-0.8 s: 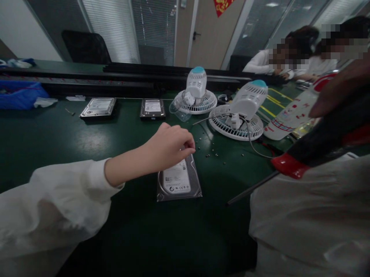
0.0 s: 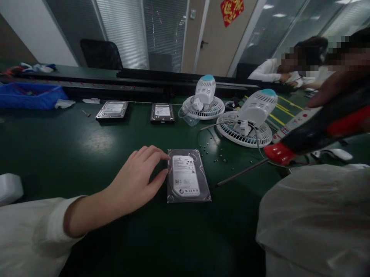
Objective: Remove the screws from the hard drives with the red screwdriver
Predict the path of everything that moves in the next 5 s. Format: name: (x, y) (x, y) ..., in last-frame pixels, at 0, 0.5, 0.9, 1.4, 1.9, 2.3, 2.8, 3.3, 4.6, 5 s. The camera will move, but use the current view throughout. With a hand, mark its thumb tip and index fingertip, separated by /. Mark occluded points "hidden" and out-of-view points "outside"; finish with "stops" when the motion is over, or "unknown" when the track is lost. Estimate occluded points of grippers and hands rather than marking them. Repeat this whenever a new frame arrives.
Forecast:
red and black screwdriver: hidden (204, 117) (198, 113) (192, 115) (192, 116) (191, 117) (192, 117) (165, 120) (176, 120) (178, 121)
left hand: (165, 169)/(169, 162) (161, 193)/(172, 175) (161, 195)/(173, 175) (162, 195)/(175, 175) (162, 195)/(175, 175) (162, 194)/(175, 175) (163, 195)/(175, 174) (163, 195)/(174, 175) (160, 193)/(171, 176) (161, 193)/(172, 176)

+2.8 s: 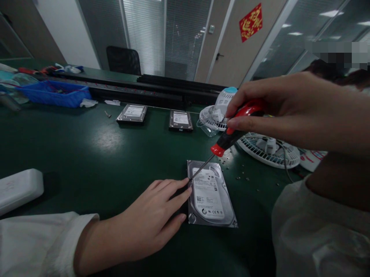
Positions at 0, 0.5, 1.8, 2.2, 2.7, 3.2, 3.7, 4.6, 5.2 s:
red and black screwdriver: (231, 135) (212, 138) (219, 138) (223, 140) (225, 140) (226, 142) (232, 148) (225, 140) (223, 139)
right hand: (228, 125)/(226, 124) (199, 120)/(200, 110) (215, 114)/(210, 115) (215, 113)/(212, 114) (220, 129)/(205, 115) (219, 123)/(213, 117) (218, 127)/(218, 121) (216, 131)/(215, 111) (208, 119)/(220, 112)

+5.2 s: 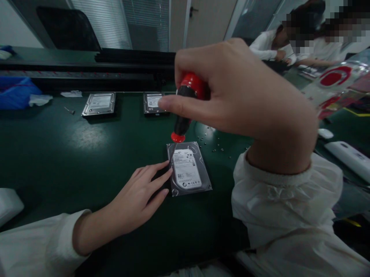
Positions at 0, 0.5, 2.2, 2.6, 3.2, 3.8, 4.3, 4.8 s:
red and black screwdriver: (183, 120) (183, 118) (266, 78) (227, 164) (232, 191) (225, 190) (239, 188) (231, 185)
left hand: (165, 188)/(174, 170) (165, 188)/(174, 171) (167, 169)/(170, 162) (171, 165)/(169, 166) (172, 161)/(168, 164) (218, 142)/(214, 144) (182, 142)/(175, 135) (179, 171)/(170, 143)
right hand: (161, 103)/(179, 92) (170, 114)/(167, 90) (281, 78)/(278, 56) (226, 178)/(243, 161) (239, 199)/(249, 193) (228, 200)/(228, 188) (240, 198)/(240, 183) (229, 196)/(237, 186)

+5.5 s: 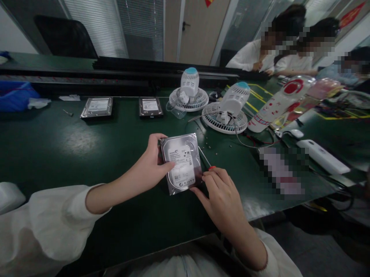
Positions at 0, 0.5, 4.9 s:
silver hard drive with rounded white label: (182, 163) (180, 161) (127, 107)
gray hard drive with barcode strip: (98, 108) (98, 108) (147, 142)
left hand: (175, 163)/(169, 140) (169, 149)/(167, 139) (142, 153)/(133, 136)
right hand: (193, 187)/(199, 183) (191, 181)/(189, 173) (189, 209)/(184, 215)

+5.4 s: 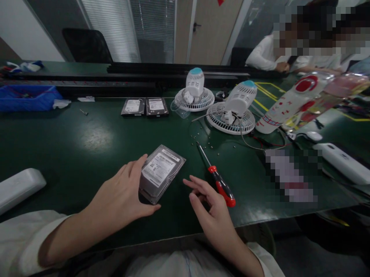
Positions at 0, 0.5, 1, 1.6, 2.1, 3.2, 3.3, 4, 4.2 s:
red and black screwdriver: (217, 177) (217, 177) (217, 177) (241, 177) hidden (226, 120) (227, 120) (220, 116) (202, 111)
gray hard drive with barcode strip: (160, 172) (176, 187) (181, 185) (182, 191) stops
left hand: (158, 203)/(148, 154) (151, 217)/(162, 183) (158, 208)/(163, 166) (184, 169)/(185, 167) (177, 175)/(187, 171) (188, 180)/(197, 167) stops
right hand: (190, 192)/(187, 177) (199, 197)/(199, 176) (216, 186)/(220, 179) (239, 182)/(250, 184) unknown

